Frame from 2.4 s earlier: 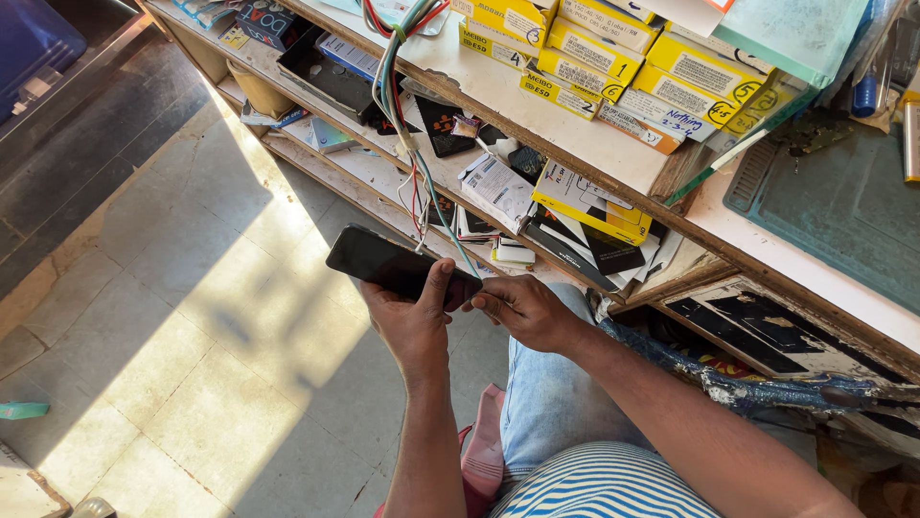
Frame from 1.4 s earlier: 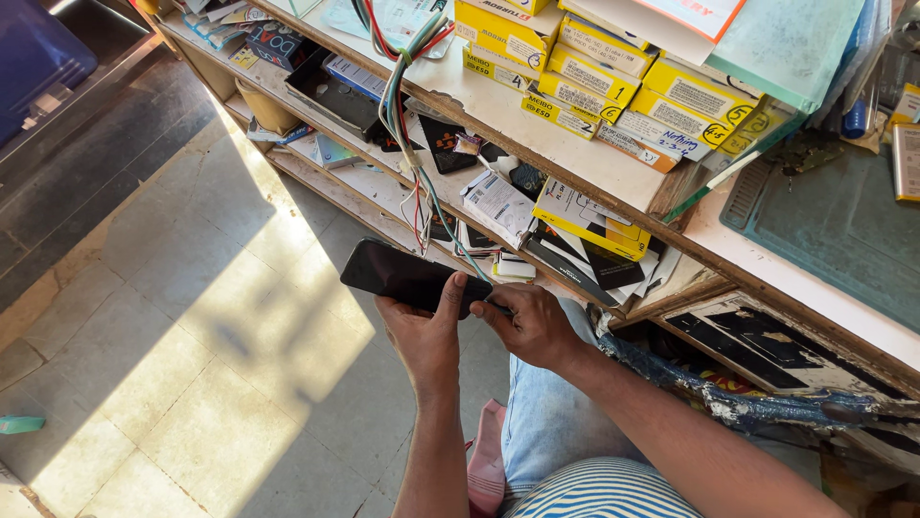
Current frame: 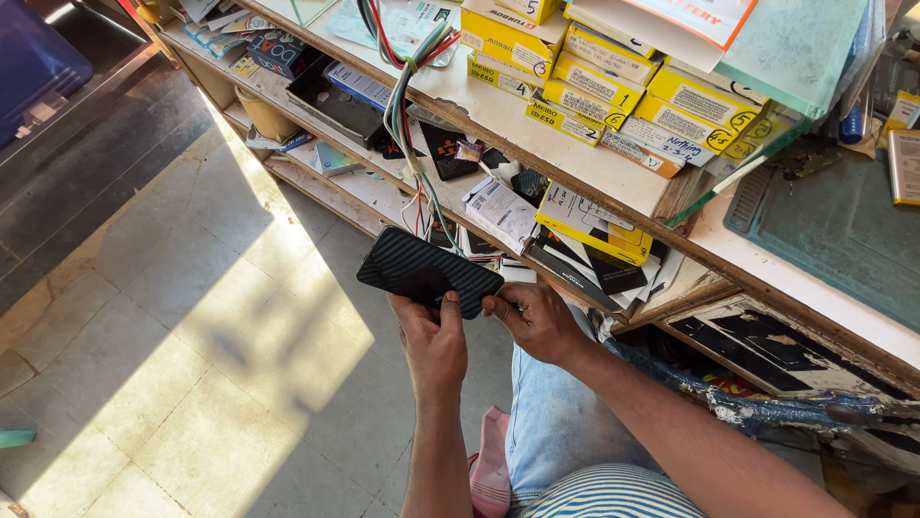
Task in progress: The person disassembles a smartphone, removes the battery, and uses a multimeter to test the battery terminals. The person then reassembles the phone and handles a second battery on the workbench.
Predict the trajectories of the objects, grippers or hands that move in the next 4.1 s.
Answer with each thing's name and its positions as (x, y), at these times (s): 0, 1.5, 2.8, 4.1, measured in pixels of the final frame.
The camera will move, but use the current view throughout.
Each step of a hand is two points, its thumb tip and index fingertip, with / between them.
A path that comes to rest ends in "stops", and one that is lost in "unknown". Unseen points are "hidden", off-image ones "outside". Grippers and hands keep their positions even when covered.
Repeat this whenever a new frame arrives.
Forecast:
black smartphone: (428, 273) (432, 277) (426, 287) (409, 303)
left hand: (448, 294)/(394, 263) (460, 291)/(404, 265) (477, 289)/(409, 275) (468, 294)/(404, 289)
right hand: (484, 303)/(491, 315) (489, 308)/(500, 319) (486, 310)/(510, 315) (479, 305)/(495, 306)

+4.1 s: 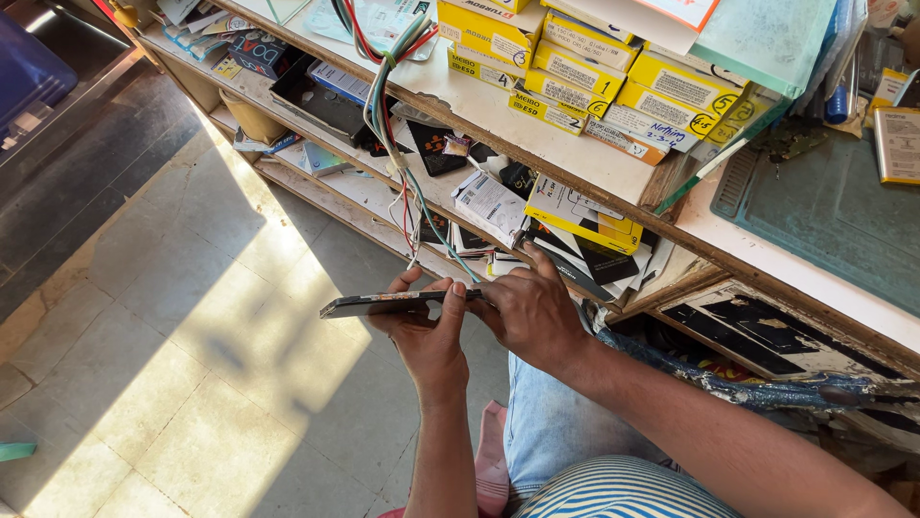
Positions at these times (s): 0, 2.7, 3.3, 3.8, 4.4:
teal charging cable: (436, 230) (457, 246) (455, 243) (450, 231) (452, 260)
left hand: (458, 290)/(394, 288) (457, 290)/(395, 287) (455, 289)/(391, 285) (465, 282)/(404, 281) (476, 283)/(415, 276)
right hand: (469, 302)/(486, 302) (888, 425)/(899, 377) (640, 346)/(638, 305) (613, 303)/(611, 270) outside

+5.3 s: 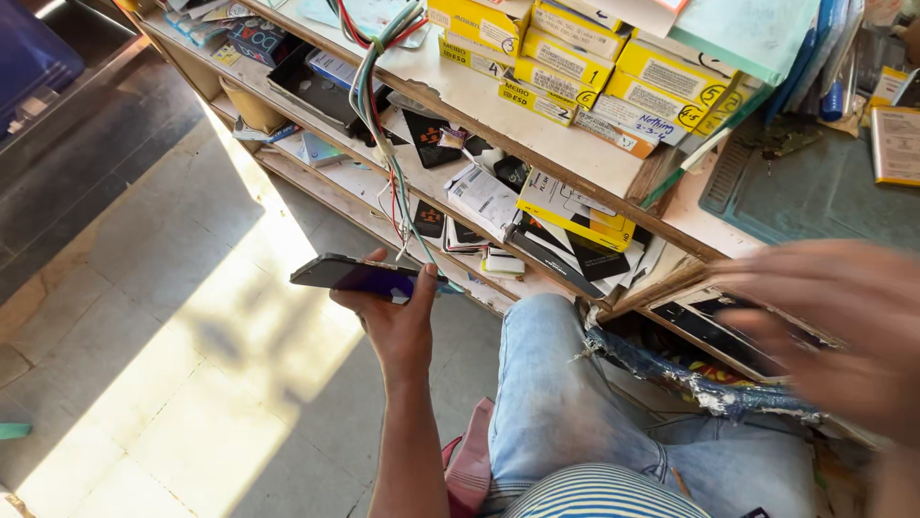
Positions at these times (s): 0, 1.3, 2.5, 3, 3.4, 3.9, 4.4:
black smartphone: (368, 279) (378, 272) (382, 272) (386, 274) (378, 277) (409, 263) (429, 268)
teal charging cable: (411, 224) (404, 212) (413, 211) (417, 217) (413, 217) (404, 189) (409, 190)
left hand: (430, 270)/(365, 266) (440, 271)/(381, 273) (433, 267)/(378, 263) (438, 270)/(384, 267) (436, 274)/(382, 267) (467, 275)/(415, 264) (480, 287)/(430, 270)

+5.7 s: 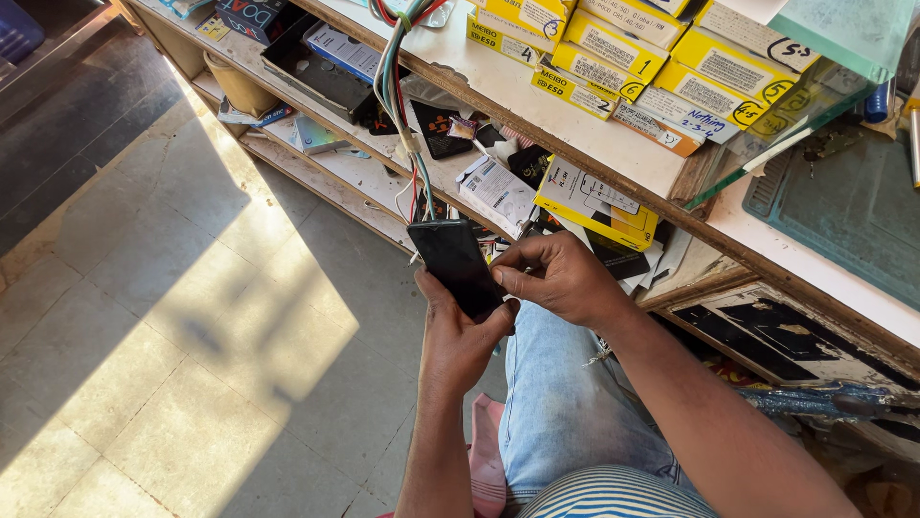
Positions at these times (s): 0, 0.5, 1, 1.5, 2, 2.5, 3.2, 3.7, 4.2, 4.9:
black smartphone: (459, 269) (458, 268) (419, 278) (413, 288) (408, 287) (420, 281) (445, 269) (446, 270) (449, 270) (455, 269)
teal charging cable: (427, 190) (425, 189) (439, 209) (444, 216) (446, 212) (442, 215) (420, 186) (418, 186) (416, 187) (413, 205)
left hand: (511, 297)/(453, 271) (507, 294)/(452, 268) (489, 327)/(439, 250) (489, 340)/(450, 258) (489, 344)/(449, 255) (491, 339)/(448, 251) (490, 306)/(439, 262) (494, 310)/(436, 263) stops
right hand: (499, 278)/(491, 271) (497, 277)/(489, 270) (468, 313)/(459, 292) (463, 329)/(440, 282) (461, 334)/(436, 283) (468, 321)/(441, 283) (483, 288)/(464, 259) (484, 290)/(466, 263) (485, 290)/(470, 262) (491, 287)/(476, 259)

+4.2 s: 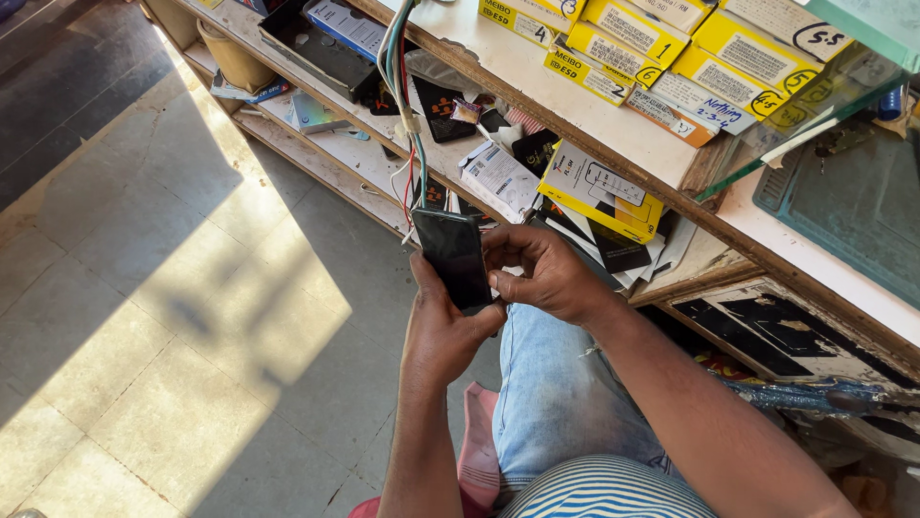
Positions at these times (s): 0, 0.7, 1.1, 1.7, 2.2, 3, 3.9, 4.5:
teal charging cable: (423, 174) (418, 193) (417, 193) (415, 193) (420, 185) (426, 183) (429, 191) (428, 196)

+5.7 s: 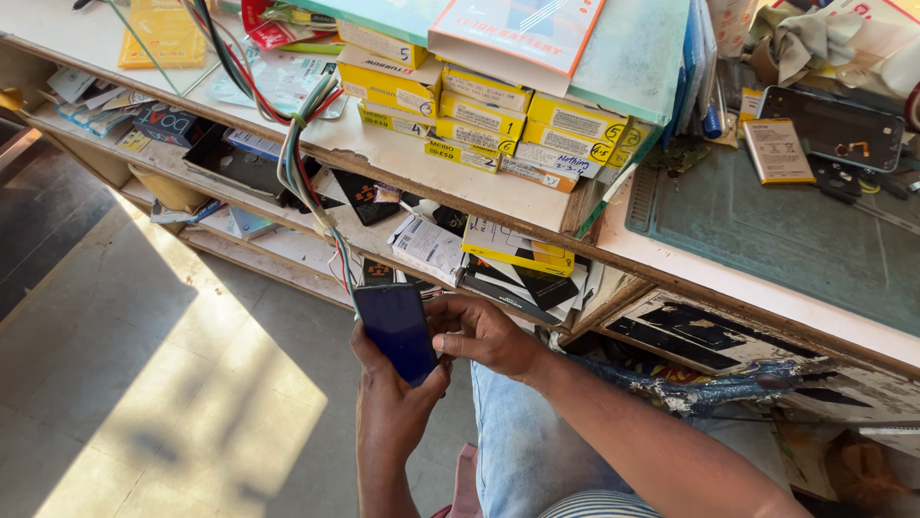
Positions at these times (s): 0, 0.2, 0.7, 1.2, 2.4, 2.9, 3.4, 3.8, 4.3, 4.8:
black smartphone: (398, 331) (395, 327) (351, 320) (163, 79) (361, 321) (413, 292) (453, 305) (445, 317) (455, 324) (459, 311)
teal charging cable: (348, 270) (341, 277) (343, 249) (280, 253) (396, 284) (364, 233) (389, 273) (387, 248) (392, 283) (381, 294)
left hand: (444, 357)/(361, 309) (441, 350)/(358, 307) (406, 333)/(313, 311) (201, 186)/(79, 42) (418, 327)/(341, 295) (469, 310)/(390, 287) (502, 334)/(447, 274) (479, 365)/(461, 272) (492, 371)/(461, 276) (496, 348)/(435, 281)
right hand: (437, 344)/(417, 317) (433, 345)/(416, 311) (431, 339)/(413, 300) (466, 370)/(444, 345) (485, 339)/(474, 325) (486, 324)/(478, 300) (498, 310)/(477, 293) (473, 336)/(458, 307) (474, 329)/(456, 304) (493, 323)/(478, 299)

